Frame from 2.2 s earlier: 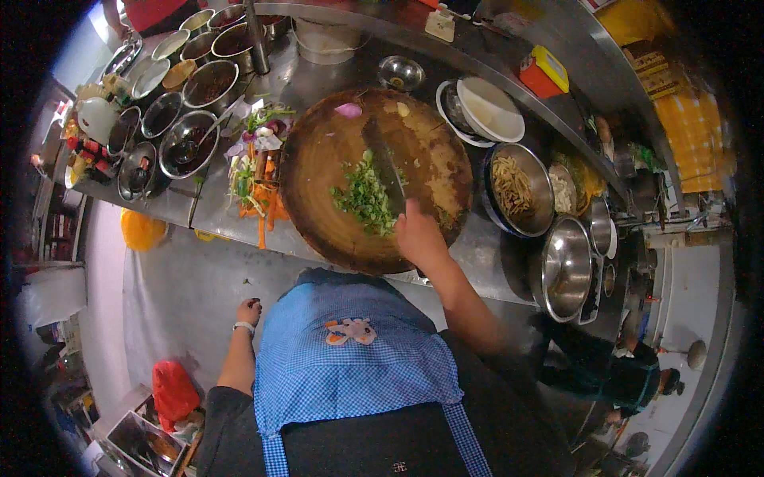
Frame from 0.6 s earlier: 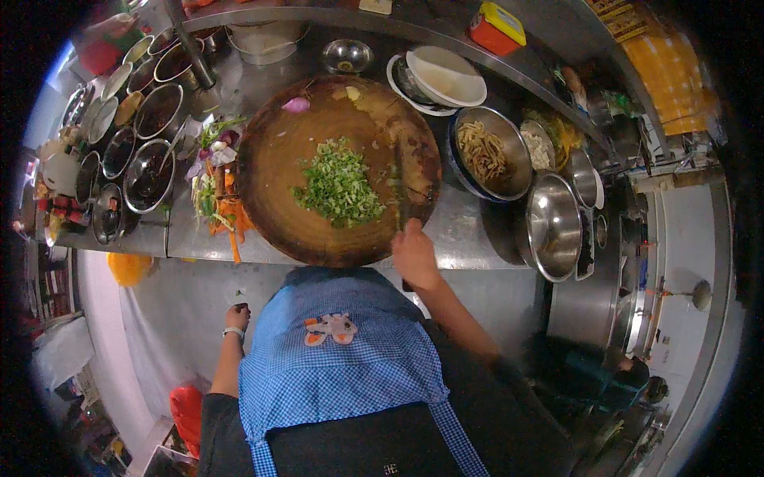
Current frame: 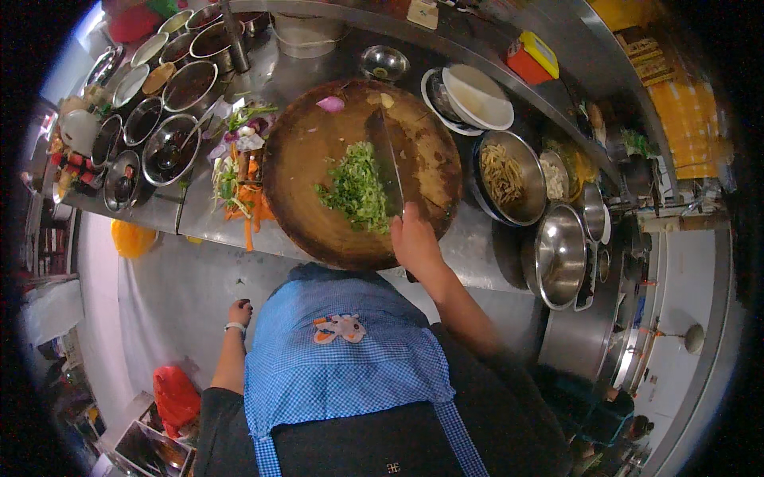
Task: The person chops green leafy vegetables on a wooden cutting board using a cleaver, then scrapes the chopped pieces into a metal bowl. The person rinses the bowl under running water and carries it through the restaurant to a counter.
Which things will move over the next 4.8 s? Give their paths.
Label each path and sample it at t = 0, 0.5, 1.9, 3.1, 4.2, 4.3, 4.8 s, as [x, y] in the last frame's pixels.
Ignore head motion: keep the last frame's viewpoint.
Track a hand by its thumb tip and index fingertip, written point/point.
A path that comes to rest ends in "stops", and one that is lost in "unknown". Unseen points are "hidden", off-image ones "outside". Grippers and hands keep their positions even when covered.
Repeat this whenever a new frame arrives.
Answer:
steel cleaver: [387, 163] [370, 162] [373, 144] [355, 181] [358, 172] [361, 168] [373, 147]
left hand: [248, 303]/[249, 301] [254, 303]/[254, 300] [254, 318]/[255, 315] [255, 310]/[256, 308] stops
right hand: [394, 220]/[402, 212] [393, 214]/[398, 205] [402, 190]/[406, 185] [396, 216]/[398, 210] [397, 209]/[402, 202] [397, 208]/[402, 201] [403, 188]/[408, 179]

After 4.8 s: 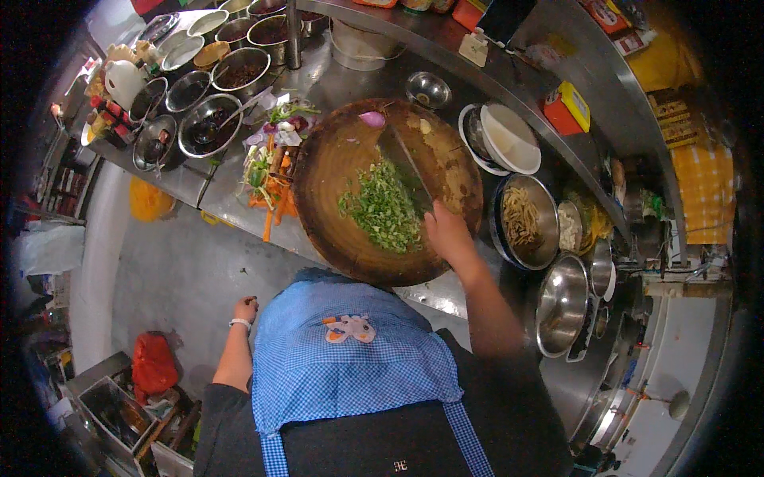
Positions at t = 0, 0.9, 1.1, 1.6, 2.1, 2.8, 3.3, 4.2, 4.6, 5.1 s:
steel cleaver: [406, 168] [396, 201] [387, 257] [402, 184] [406, 174] [410, 171] [396, 170] [370, 178] [374, 185] [348, 212]
pile of chopped greens: [382, 206] [382, 206] [382, 206] [387, 191] [376, 185] [389, 190] stops
right hand: [426, 213]/[432, 205] [433, 242]/[438, 236] [435, 269]/[437, 262] [441, 217]/[443, 202] [411, 227]/[420, 213] [419, 219]/[428, 206] [406, 217]/[414, 204] [393, 230]/[397, 217] [399, 231]/[403, 218] [382, 255]/[383, 240]

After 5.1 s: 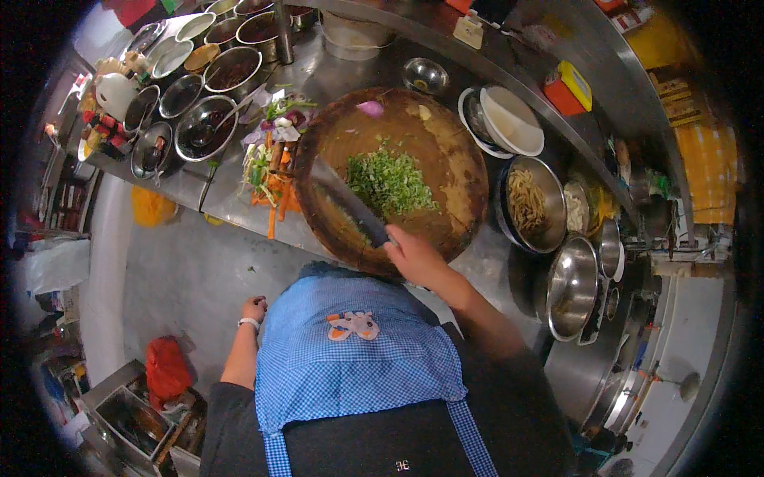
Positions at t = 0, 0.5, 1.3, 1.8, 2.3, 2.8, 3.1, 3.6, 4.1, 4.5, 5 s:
steel cleaver: [350, 204] [396, 168] [388, 167] [378, 171] [453, 196] [407, 173] [404, 174] [391, 171] [375, 175] [429, 139] [386, 180]
pile of chopped greens: [389, 182] [389, 182] [389, 182] [389, 182] [389, 182] [385, 179] [382, 180] [382, 180] [382, 180] [382, 180] [380, 198]
right hand: [387, 246]/[387, 230] [411, 219]/[418, 207] [408, 218]/[416, 209] [404, 222]/[406, 214] [447, 245]/[452, 242] [409, 227]/[422, 215] [415, 224]/[425, 209] [406, 220]/[413, 211] [399, 228]/[404, 215] [452, 188]/[454, 177] [430, 217]/[426, 202]

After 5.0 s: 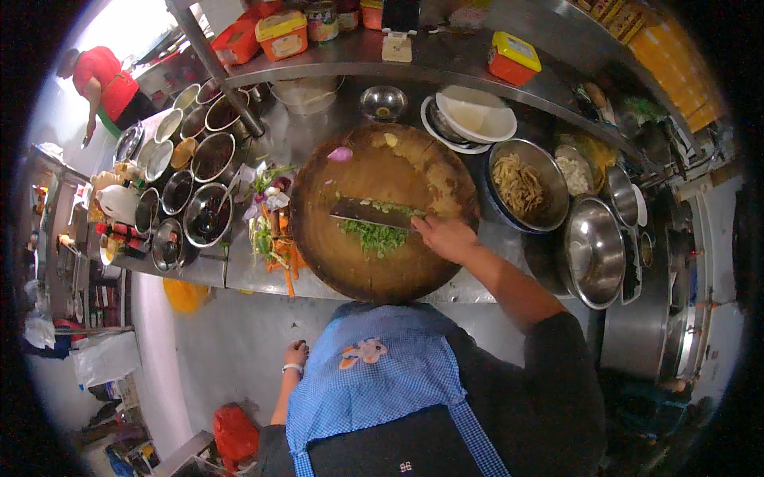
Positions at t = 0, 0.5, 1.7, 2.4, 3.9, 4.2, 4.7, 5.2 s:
steel cleaver: [376, 215] [372, 243] [458, 227] [396, 205] [360, 209] [357, 215] [355, 225] [345, 265]
pile of chopped greens: [376, 233] [372, 213] [369, 223] stops
left hand: [303, 343]/[305, 341] [338, 275]/[337, 257] [337, 183]/[329, 171] [339, 255]/[339, 251] [328, 287]/[322, 290] [302, 321]/[301, 326] [303, 361]/[302, 365] [308, 349]/[307, 351]
right hand: [427, 235]/[419, 222] [428, 260]/[425, 246] [465, 274]/[474, 261] [420, 254]/[418, 241] [392, 247]/[392, 234] [392, 250]/[392, 236] [393, 254]/[390, 243] [394, 282]/[387, 273]

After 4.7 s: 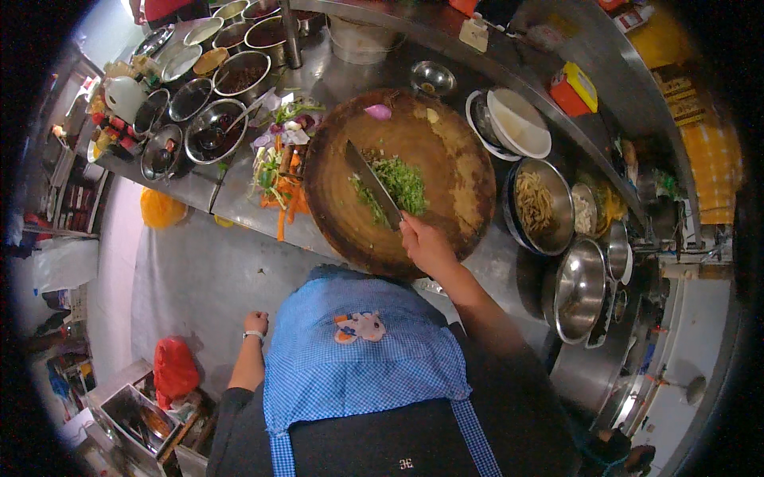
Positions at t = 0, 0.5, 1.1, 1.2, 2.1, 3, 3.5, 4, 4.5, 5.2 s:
steel cleaver: [374, 185] [353, 222] [385, 181] [391, 178] [377, 179] [472, 181] [413, 180] [394, 175] [444, 195] [445, 189]
left hand: [265, 310]/[263, 314] [274, 299]/[272, 301] [269, 303]/[267, 304] [272, 300]/[271, 302] [273, 298]/[272, 300] [272, 296]/[270, 297] [271, 291]/[270, 293] [268, 290]/[268, 292] [299, 176]/[293, 181] [386, 115]/[397, 107]
right hand: [403, 227]/[402, 214] [399, 255]/[391, 244] [410, 227]/[410, 216] [414, 229]/[414, 215] [398, 222]/[398, 214] [471, 208]/[474, 199] [419, 235]/[422, 223] [408, 230]/[410, 223] [440, 247]/[447, 237] [437, 244]/[447, 233]

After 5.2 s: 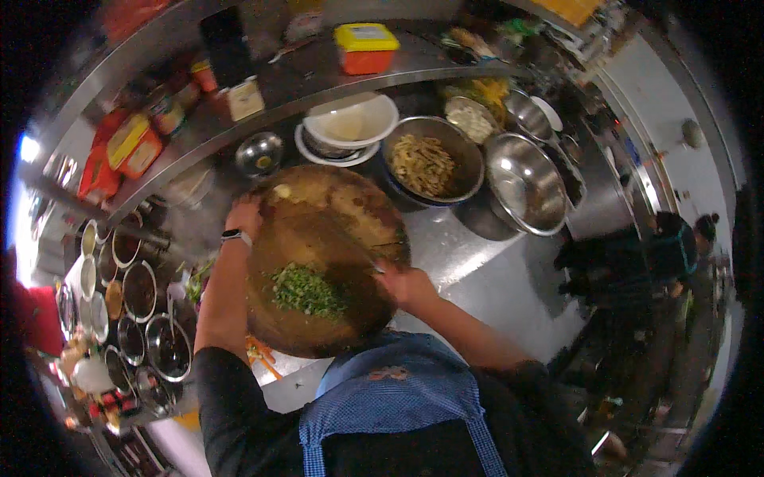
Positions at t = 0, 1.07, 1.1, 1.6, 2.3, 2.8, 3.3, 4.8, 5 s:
steel cleaver: [345, 241] [347, 283] [345, 283] [324, 306] [363, 250] [356, 246] [356, 246] [348, 250] [347, 248]
piece of red onion: hidden [281, 230] [283, 231] [282, 218] [280, 200] stops
white plastic bowl: [351, 120] [351, 120] [351, 120] [351, 120] [351, 120] [358, 121] [403, 106] [341, 129] [341, 129]
stainless steel bowl: [328, 148] [328, 148] [328, 148] [328, 148] [328, 148] [328, 148] [328, 148] [157, 360] [154, 349]
left hand: [259, 217]/[260, 202] [273, 225]/[276, 217] [281, 231]/[284, 223] [302, 246]/[297, 220] [277, 222]/[276, 214] [261, 339]/[260, 347] [324, 185]/[323, 167] [164, 399]/[159, 383] [158, 393]/[154, 378]
right hand: [381, 282]/[380, 266] [399, 309]/[388, 293] [398, 308]/[387, 292] [387, 320]/[375, 305] [395, 289]/[394, 273] [378, 147]/[376, 130] [415, 127]/[418, 116] [388, 271]/[383, 251] [394, 284]/[380, 252]

